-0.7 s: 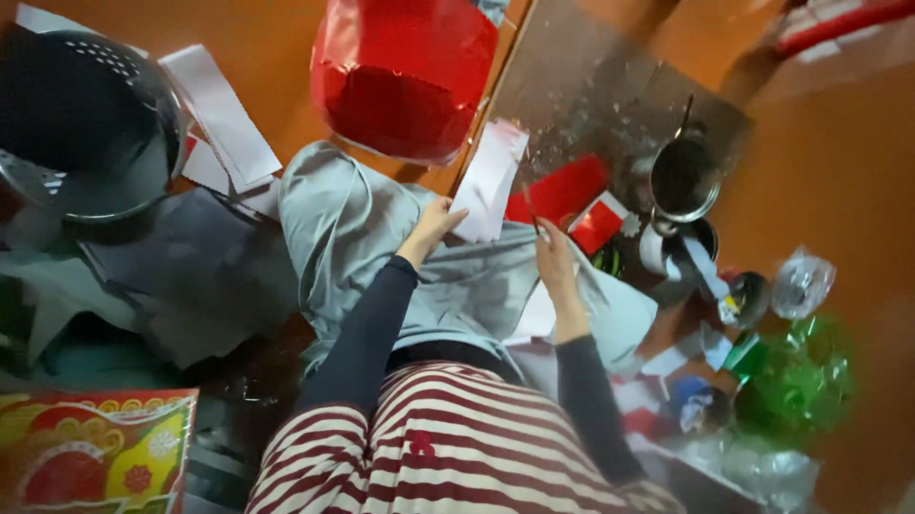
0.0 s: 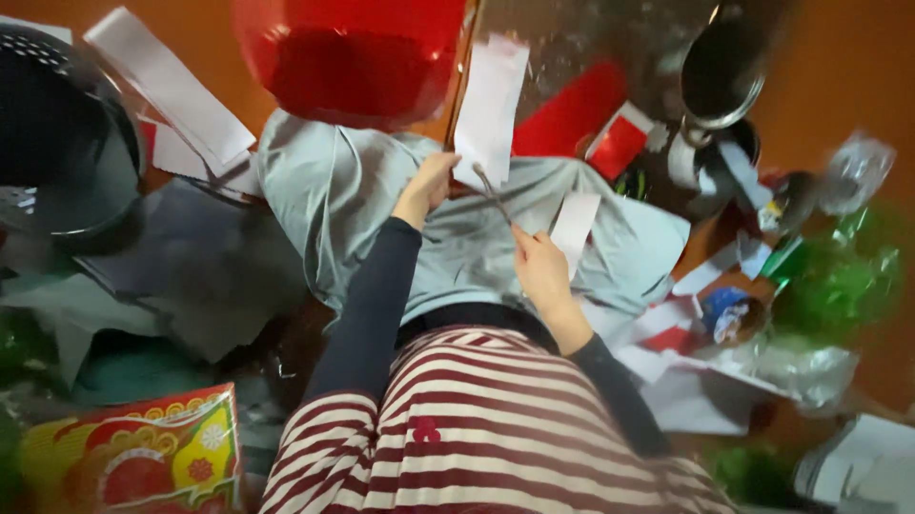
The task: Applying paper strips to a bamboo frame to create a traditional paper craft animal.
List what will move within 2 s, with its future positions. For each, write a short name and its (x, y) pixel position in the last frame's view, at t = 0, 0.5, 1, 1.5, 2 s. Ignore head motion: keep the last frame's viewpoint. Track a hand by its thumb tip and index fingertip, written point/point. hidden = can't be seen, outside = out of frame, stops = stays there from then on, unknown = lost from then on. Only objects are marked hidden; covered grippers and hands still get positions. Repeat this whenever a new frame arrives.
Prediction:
thin glue applicator stick: (495, 197) (516, 219) (504, 83) (511, 92) (715, 99)
right hand: (518, 241)/(513, 225) (539, 260)/(532, 241) (517, 133)/(512, 106) (523, 143)/(516, 120) (707, 112)/(695, 110)

